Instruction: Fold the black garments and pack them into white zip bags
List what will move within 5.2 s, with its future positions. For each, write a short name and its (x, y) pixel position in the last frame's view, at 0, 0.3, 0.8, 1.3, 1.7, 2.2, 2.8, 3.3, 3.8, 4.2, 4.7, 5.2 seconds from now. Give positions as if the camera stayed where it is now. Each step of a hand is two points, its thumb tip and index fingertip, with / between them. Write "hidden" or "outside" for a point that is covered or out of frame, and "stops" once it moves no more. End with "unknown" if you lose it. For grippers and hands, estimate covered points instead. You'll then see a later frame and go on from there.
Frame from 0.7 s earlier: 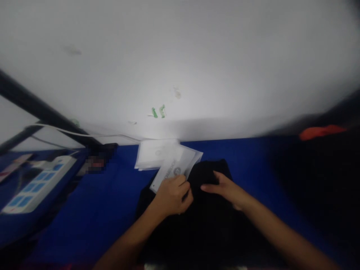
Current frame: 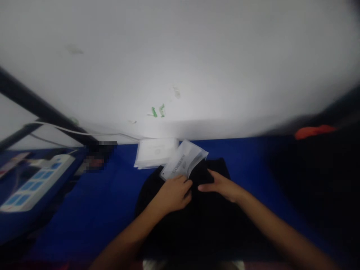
white zip bag: (183, 160) (184, 161) (185, 165) (185, 177) (187, 180) (191, 180) (200, 181) (201, 185) (199, 182) (184, 168) (192, 163) (192, 162)
black garment: (200, 175) (202, 173) (205, 173) (203, 175) (199, 178) (195, 181) (200, 182) (201, 185) (200, 182) (186, 167) (194, 163) (194, 163)
left hand: (189, 192)/(189, 191) (189, 193)/(188, 194) (197, 200)/(196, 194) (211, 212)/(209, 203) (177, 165)/(170, 155) (181, 165)/(185, 170) (190, 174)/(196, 177) (203, 203)/(203, 190) (201, 196)/(201, 184) (181, 170)/(182, 165) (198, 182)/(198, 191) (194, 181)/(188, 193)
right hand: (200, 188)/(195, 173) (203, 184)/(198, 164) (205, 175)/(202, 162) (196, 186)/(200, 157) (194, 193)/(201, 157) (203, 174)/(200, 171) (203, 172)/(197, 171) (200, 184)/(201, 187) (202, 176)/(200, 173) (211, 183)/(201, 175) (204, 184)/(194, 177) (203, 184)/(191, 179)

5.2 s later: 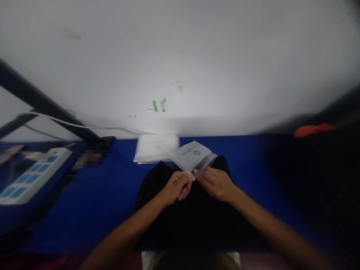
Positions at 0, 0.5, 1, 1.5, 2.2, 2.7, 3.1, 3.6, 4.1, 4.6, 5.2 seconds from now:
white zip bag: (193, 157) (194, 157) (199, 145) (200, 143) (203, 144) stops
black garment: hidden (190, 210) (190, 210) (190, 210) (190, 209) (192, 207) (190, 199) (195, 192) (198, 194) (188, 203) (177, 207)
left hand: (194, 176)/(188, 188) (180, 169)/(170, 179) (188, 172)/(184, 180) (196, 182)/(190, 187) (153, 235)/(152, 236) (142, 231)/(145, 232) (150, 187)/(147, 184) (179, 167)/(179, 160) (175, 179)/(179, 177) (148, 190)/(143, 182) (155, 189)/(154, 178)
right hand: (203, 180)/(192, 174) (214, 159)/(213, 150) (201, 151)/(198, 151) (202, 155)/(197, 141) (237, 252)/(228, 232) (246, 227)/(239, 225) (233, 179)/(232, 176) (222, 167)/(216, 158) (232, 175)/(226, 172) (239, 200)/(230, 201) (191, 208)/(187, 188)

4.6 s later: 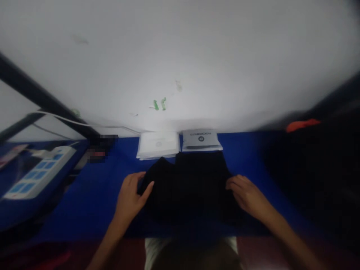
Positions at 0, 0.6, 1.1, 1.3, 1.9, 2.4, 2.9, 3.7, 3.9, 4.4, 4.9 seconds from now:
white zip bag: hidden hidden hidden hidden (160, 145) (160, 145) (160, 143) (166, 148) (177, 148) (182, 145) (172, 153)
black garment: (188, 194) (178, 195) (201, 190) (213, 190) (217, 180) (201, 165) stops
left hand: (151, 183)/(146, 176) (158, 180)/(157, 170) (180, 175)/(175, 180) (194, 178)/(185, 186) (211, 181)/(208, 177) (173, 148)/(172, 149) (153, 157)/(153, 154) (163, 159)/(165, 159) (174, 162)/(172, 156) (178, 162)/(180, 159) (187, 159)/(181, 165)
right hand: (236, 191)/(227, 192) (191, 197)/(188, 179) (224, 182)/(220, 177) (239, 189)/(236, 183) (223, 193)/(217, 158) (208, 176)/(202, 169) (205, 174)/(200, 166) (206, 175)/(202, 167) (208, 174)/(203, 164) (206, 170)/(203, 160) (204, 166)/(202, 156)

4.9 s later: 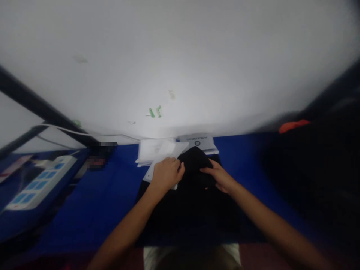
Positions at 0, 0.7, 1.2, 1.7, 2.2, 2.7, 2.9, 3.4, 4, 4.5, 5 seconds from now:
white zip bag: (166, 158) (180, 167) (178, 169) (181, 170) (186, 171) (189, 172) (190, 176) (188, 171) (195, 175) (198, 177) (195, 175)
black garment: (196, 167) (202, 175) (199, 173) (202, 173) (198, 169) (199, 170) (197, 173) (195, 171) (196, 177) (198, 178) (196, 176)
left hand: (183, 164)/(177, 170) (194, 187)/(190, 189) (189, 204)/(187, 195) (197, 202)/(195, 197) (207, 196)/(200, 193) (208, 199)/(206, 183) (180, 163)/(173, 152) (176, 161)/(171, 152) (182, 162)/(186, 165) (192, 170)/(193, 168) (190, 169)/(189, 166)
right hand: (199, 170)/(197, 160) (199, 168)/(197, 164) (198, 184)/(192, 165) (199, 173)/(197, 160) (198, 176)/(195, 158) (197, 183)/(195, 155) (196, 173)/(198, 156) (200, 170)/(197, 160) (199, 172)/(198, 168) (196, 176)/(191, 171) unknown

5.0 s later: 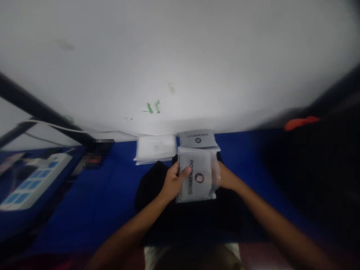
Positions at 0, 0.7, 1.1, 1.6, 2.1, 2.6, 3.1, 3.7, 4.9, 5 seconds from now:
white zip bag: (197, 175) (189, 149) (192, 153) (193, 154) (197, 153) (190, 150) (198, 141) stops
black garment: (197, 175) (189, 149) (193, 154) (194, 155) (197, 155) (190, 152) hidden hidden hidden hidden
black garment: hidden hidden hidden hidden hidden (186, 205) (186, 205) (186, 205) (191, 195) (191, 195)
left hand: (191, 168)/(189, 164) (173, 163)/(186, 159) (195, 172)/(195, 182) (193, 173)/(187, 179) (191, 172)/(186, 180) (183, 166)/(188, 162) (184, 164)/(184, 170) (202, 195)/(204, 196) (145, 207)/(148, 207) (146, 199)/(149, 199)

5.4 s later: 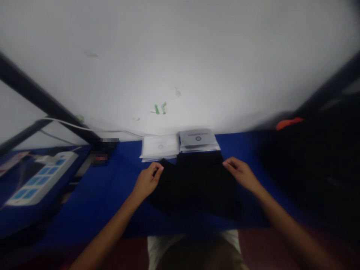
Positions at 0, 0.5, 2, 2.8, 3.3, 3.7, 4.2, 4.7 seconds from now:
black garment: (195, 184) (196, 182) (197, 190) (181, 189) (190, 191) (193, 184) (215, 184) (212, 177)
left hand: (162, 168)/(161, 170) (178, 160)/(176, 156) (169, 187)/(170, 188) (154, 173)/(146, 185) (190, 179)/(183, 185) (174, 177)/(168, 186) (201, 178)/(192, 181) (206, 180)/(202, 179)
right hand: (224, 163)/(225, 168) (217, 160)/(216, 151) (225, 190)/(224, 193) (200, 176)/(200, 178) (183, 172)/(186, 179) (204, 169)/(211, 172) (241, 182)/(238, 180) (218, 186)/(206, 164)

